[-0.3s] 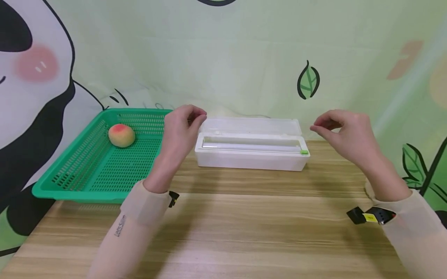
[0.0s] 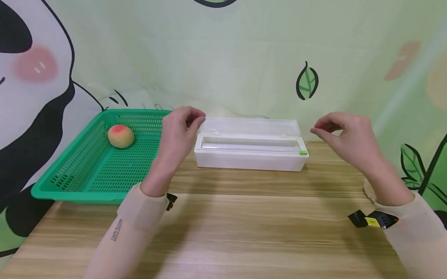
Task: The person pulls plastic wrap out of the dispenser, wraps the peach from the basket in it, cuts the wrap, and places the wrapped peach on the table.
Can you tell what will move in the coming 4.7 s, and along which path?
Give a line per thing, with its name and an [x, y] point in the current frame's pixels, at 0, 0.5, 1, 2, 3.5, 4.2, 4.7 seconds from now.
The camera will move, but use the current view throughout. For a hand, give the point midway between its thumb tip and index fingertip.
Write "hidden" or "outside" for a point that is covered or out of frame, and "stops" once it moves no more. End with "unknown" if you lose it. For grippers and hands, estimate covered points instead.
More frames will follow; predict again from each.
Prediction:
clear plastic wrap sheet: [254, 135] [255, 135] [256, 137] [256, 138] [254, 171] [251, 184] [252, 184]
right hand: [304, 132] [308, 133] [311, 138] [318, 139] [298, 183] [286, 198] [287, 201]

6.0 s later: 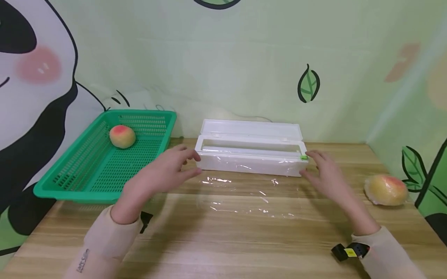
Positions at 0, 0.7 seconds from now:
left hand: [200, 166] [151, 126]

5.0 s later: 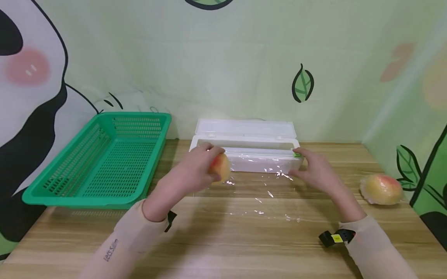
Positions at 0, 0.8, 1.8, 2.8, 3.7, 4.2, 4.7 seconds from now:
yellow and red peach: hidden [244, 192] [250, 194] [250, 186] [250, 179] [249, 172] [247, 167]
clear plastic wrap sheet: [250, 192] [247, 185] [247, 180] [248, 174] [250, 172] [250, 167] [248, 165]

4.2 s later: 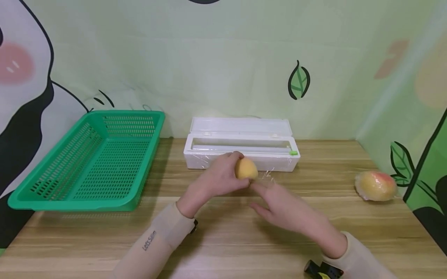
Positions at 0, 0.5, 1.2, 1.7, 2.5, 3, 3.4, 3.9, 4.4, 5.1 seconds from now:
yellow and red peach: [246, 170] [243, 166] [243, 165] [240, 164] [243, 162] [243, 159] [242, 155] [243, 151] [242, 147] [243, 145]
clear plastic wrap sheet: [246, 166] [244, 163] [243, 162] [241, 161] [243, 161] [243, 158] [244, 154] [248, 152] [249, 150] [250, 147]
left hand: [242, 167] [239, 158] [238, 153] [226, 157] [237, 165] [239, 158] [240, 156] [239, 153] [237, 149] [239, 146]
right hand: [243, 192] [245, 180] [245, 168] [241, 165] [242, 161] [243, 155] [246, 150] [284, 144] [285, 153] [276, 152]

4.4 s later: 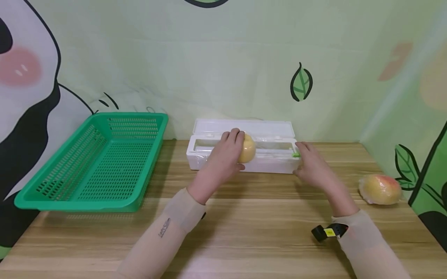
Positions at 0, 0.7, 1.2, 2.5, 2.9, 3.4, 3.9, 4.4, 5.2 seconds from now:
yellow and red peach: [244, 149] [245, 146] [244, 146] [249, 149] [249, 153] [249, 164] [249, 172] [249, 181] [249, 183]
clear plastic wrap sheet: [251, 151] [253, 149] [254, 149] [258, 151] [258, 154] [258, 161] [257, 168] [255, 173] [256, 175]
left hand: [240, 150] [241, 148] [241, 148] [245, 151] [245, 154] [245, 164] [246, 172] [245, 179] [244, 181]
right hand: [287, 155] [279, 154] [276, 155] [271, 153] [271, 153] [273, 154] [280, 158] [272, 156] [273, 157]

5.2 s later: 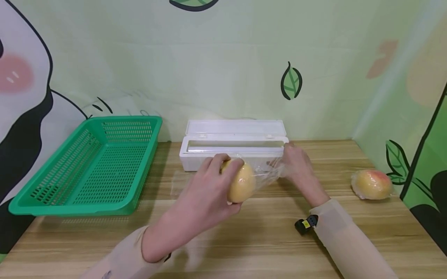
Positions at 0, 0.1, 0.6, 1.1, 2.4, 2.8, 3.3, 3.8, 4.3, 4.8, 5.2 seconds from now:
yellow and red peach: [240, 181] [240, 184] [238, 194] [239, 211] [238, 218] [238, 215] [239, 213] [238, 209] [237, 203] [235, 201] [235, 196]
clear plastic wrap sheet: [247, 174] [247, 174] [243, 180] [238, 185] [237, 187] [237, 187] [239, 187] [239, 185] [239, 182] [236, 177] [236, 174]
left hand: [236, 180] [236, 181] [236, 194] [236, 207] [237, 217] [239, 210] [238, 206] [237, 206] [236, 200] [233, 195] [231, 188]
right hand: [267, 156] [267, 156] [267, 155] [268, 155] [252, 200] [253, 206] [258, 186] [268, 194] [253, 183] [237, 198] [235, 192]

